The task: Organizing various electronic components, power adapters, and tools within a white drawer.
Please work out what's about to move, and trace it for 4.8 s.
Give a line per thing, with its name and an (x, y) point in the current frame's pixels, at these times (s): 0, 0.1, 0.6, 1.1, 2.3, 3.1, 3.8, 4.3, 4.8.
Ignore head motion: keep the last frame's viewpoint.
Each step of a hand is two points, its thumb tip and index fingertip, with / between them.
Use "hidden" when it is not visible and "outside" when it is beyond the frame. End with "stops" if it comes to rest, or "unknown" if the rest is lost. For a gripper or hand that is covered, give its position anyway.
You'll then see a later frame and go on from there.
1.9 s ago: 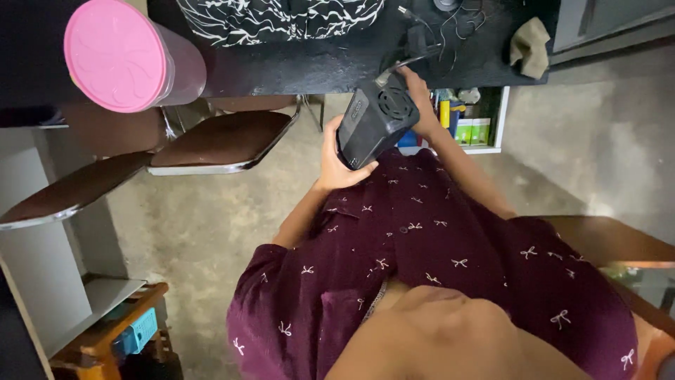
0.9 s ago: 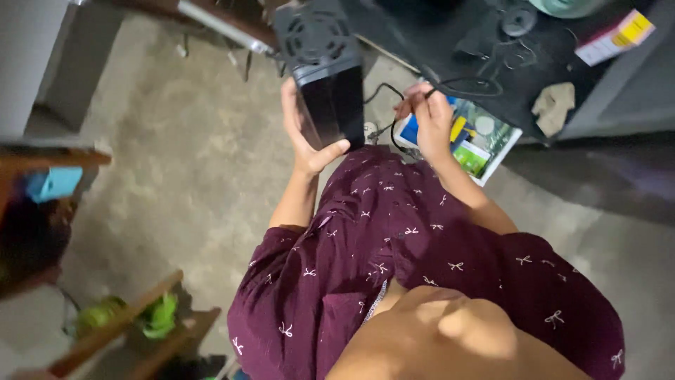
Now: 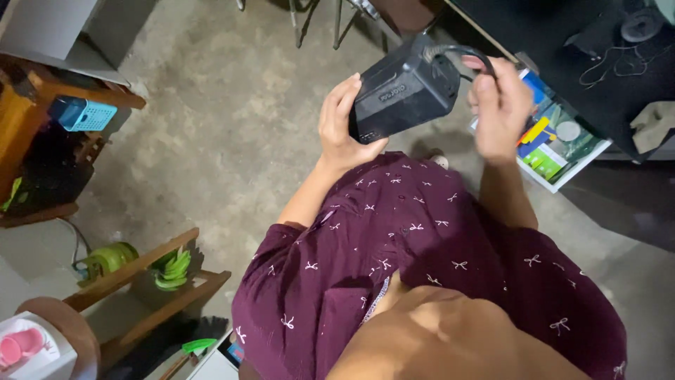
large black power charger with cord: (403, 91) (397, 92) (380, 107) (352, 90) (350, 74) (362, 133) (352, 111) (330, 94) (357, 114)
left hand: (382, 129)/(359, 84) (378, 130)/(349, 84) (365, 142)/(340, 85) (332, 116)/(316, 64) (355, 105)/(333, 69) (370, 159)/(359, 108) (359, 126)/(342, 83) (311, 112)/(297, 79) (317, 128)/(286, 80)
right hand: (476, 80)/(470, 60) (439, 99)/(451, 67) (390, 127)/(436, 63) (391, 124)/(389, 103) (388, 142)/(415, 84) (374, 158)/(371, 108) (404, 116)/(403, 91) (386, 135)/(383, 110) (397, 145)/(414, 98)

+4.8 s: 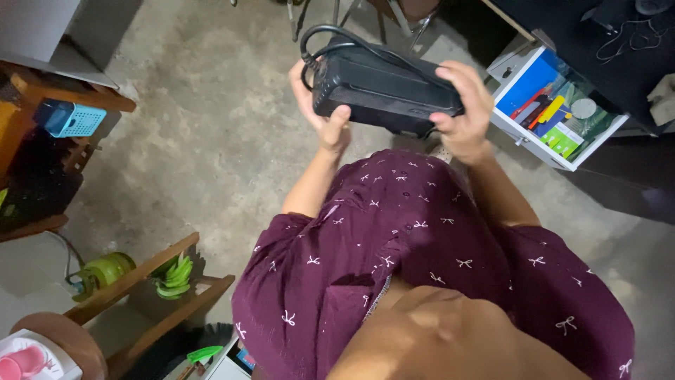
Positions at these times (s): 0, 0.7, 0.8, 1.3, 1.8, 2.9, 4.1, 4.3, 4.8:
large black power charger with cord: (386, 91) (396, 110) (398, 109) (400, 97) (407, 94) (485, 130) (478, 117) (476, 116) (475, 111)
left hand: (344, 107)/(308, 59) (408, 133)/(387, 90) (409, 133)/(385, 89) (402, 116)/(379, 69) (404, 115)/(384, 65) (411, 111)/(413, 90) (465, 119)/(467, 87) (469, 119)/(469, 84) (467, 128)/(470, 89)
right hand: (430, 120)/(445, 71) (410, 126)/(410, 81) (420, 112)/(418, 80) (447, 91)/(450, 64) (408, 124)/(459, 54) (508, 134)/(530, 127) (492, 109)/(496, 111) (492, 107)/(495, 109) (493, 103)/(499, 105)

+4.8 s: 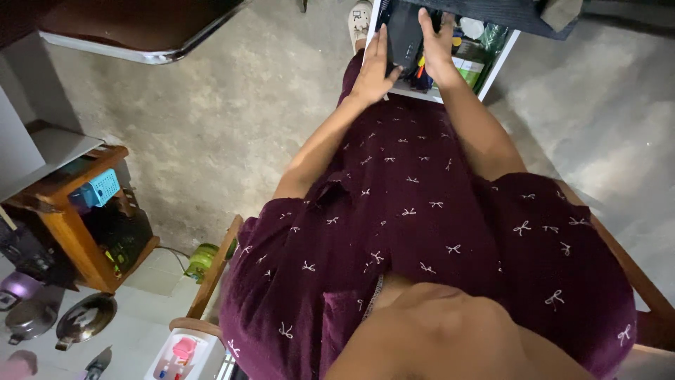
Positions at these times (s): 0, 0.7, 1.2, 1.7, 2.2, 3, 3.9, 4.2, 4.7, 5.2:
large black power charger with cord: (405, 37) (404, 38) (402, 41) (401, 42) (400, 42) (399, 42) (395, 45) (392, 47) (390, 46) (386, 46)
left hand: (400, 69)/(380, 23) (409, 83)/(386, 25) (404, 75)/(383, 20) (404, 73)/(382, 20) (402, 75)/(381, 22) (403, 73)/(381, 19) (397, 78)/(377, 25) (395, 79)/(373, 28) (395, 78)/(372, 29) (392, 79)/(367, 33)
right hand: (424, 10)/(438, 1) (408, 39)/(430, 10) (413, 65)/(428, 28) (406, 94)/(399, 82) (398, 85)/(395, 80) (386, 68)/(383, 71) (403, 82)/(406, 80) (414, 87)/(400, 79) (411, 90)/(400, 79) (420, 89)/(403, 78)

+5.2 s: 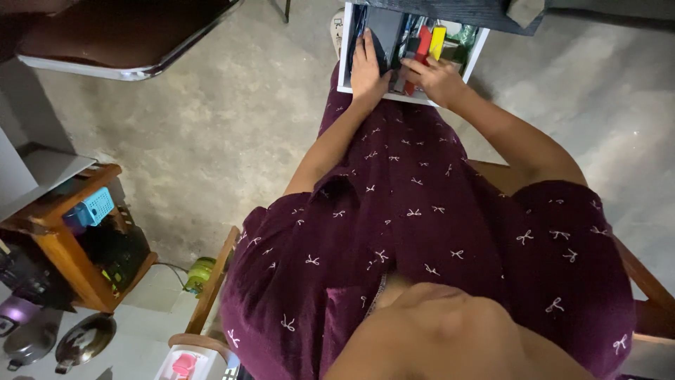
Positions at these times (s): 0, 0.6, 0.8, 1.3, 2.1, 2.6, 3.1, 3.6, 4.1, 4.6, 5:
large black power charger with cord: (384, 40) (388, 38) (385, 38) (384, 37) (383, 38) (382, 38) (387, 29) (391, 20) (391, 16) (390, 14) (393, 11)
red utility knife: (420, 53) (420, 54) (414, 53) (406, 39) (410, 44) (410, 44) (410, 44) (410, 44) (413, 32) (430, 36) (412, 36)
yellow utility knife: (437, 43) (439, 43) (435, 35) (435, 39) (436, 33) (432, 31) (437, 60) (431, 42) stops
left hand: (391, 73)/(364, 28) (375, 72)/(367, 35) (375, 73)/(368, 36) (370, 75)/(366, 39) (394, 84)/(402, 65) (397, 69)/(401, 62) (393, 74)/(402, 58) (391, 75)/(401, 58) (393, 70)/(399, 49) (390, 69)/(400, 46) (402, 63)/(398, 53)
right hand: (420, 81)/(402, 71) (430, 65)/(435, 38) (407, 67)/(421, 34) (397, 75)/(397, 44) (428, 53)/(442, 40) (428, 45)/(438, 42) (440, 61)/(450, 54) (422, 38)/(438, 15) (404, 52)/(420, 36) (424, 51)/(429, 52) (409, 54)/(411, 55)

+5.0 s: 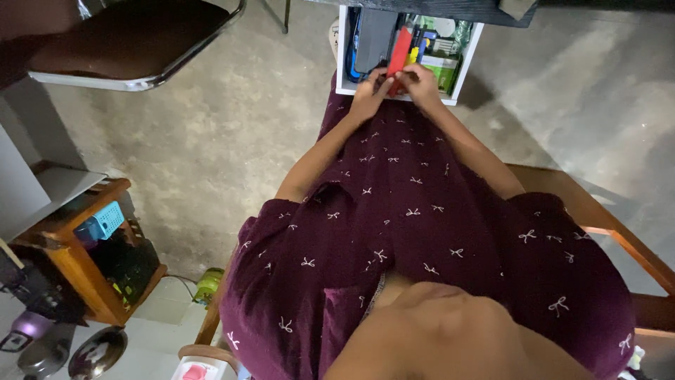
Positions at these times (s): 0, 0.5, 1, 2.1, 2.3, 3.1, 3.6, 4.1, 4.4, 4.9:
red utility knife: (399, 57) (371, 55) (373, 59) (373, 58) (372, 58) (375, 55) (373, 55) (376, 55) (377, 55) (389, 56)
yellow utility knife: (412, 58) (412, 58) (412, 58) (396, 62) (391, 62) (393, 65) (394, 67) (393, 73) stops
left hand: (391, 81)/(387, 72) (372, 79)/(371, 73) (374, 81)/(374, 75) (374, 80)/(373, 72) (373, 80)/(372, 72) (377, 77)/(376, 69) (374, 77)/(373, 68) (377, 77)/(376, 68) (378, 78)/(374, 68) (386, 80)/(385, 70)
right hand: (397, 73)/(400, 73) (408, 49)/(405, 44) (411, 53)/(402, 50) (412, 57)/(405, 59) (414, 60)/(404, 60) (389, 76)/(389, 67) (392, 91)/(395, 78) (392, 70)/(392, 57) (395, 72)/(393, 61) (395, 62)/(399, 57)

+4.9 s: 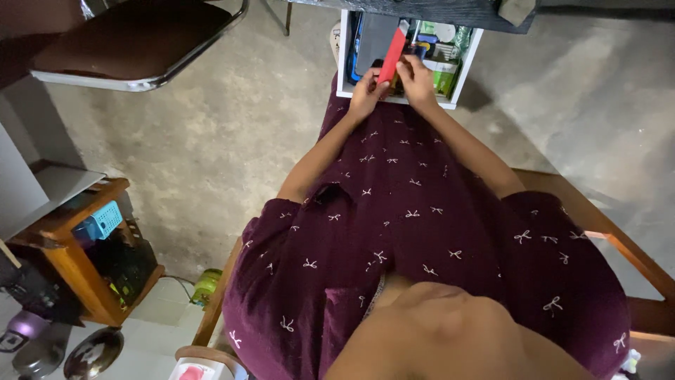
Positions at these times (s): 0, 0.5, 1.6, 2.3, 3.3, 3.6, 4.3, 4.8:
red utility knife: (392, 57) (398, 62) (389, 50) (401, 45) stops
round black spool: hidden hidden hidden hidden outside (414, 7) (434, 75) (439, 36)
small black adapter with thin cable: hidden hidden hidden outside outside (367, 12) (391, 66) (392, 48)
left hand: (389, 81)/(387, 72) (385, 87)/(381, 62) (388, 90)/(391, 58) (388, 45)/(390, 14) outside (371, 52)/(391, 14) (398, 86)/(407, 65) (397, 72)/(397, 43)
right hand: (398, 63)/(402, 58) (394, 68)/(401, 56) (432, 51)/(439, 38) (420, 28)/outside outside (420, 23)/(426, 15) (442, 82)/(445, 80) (438, 49)/(442, 47)

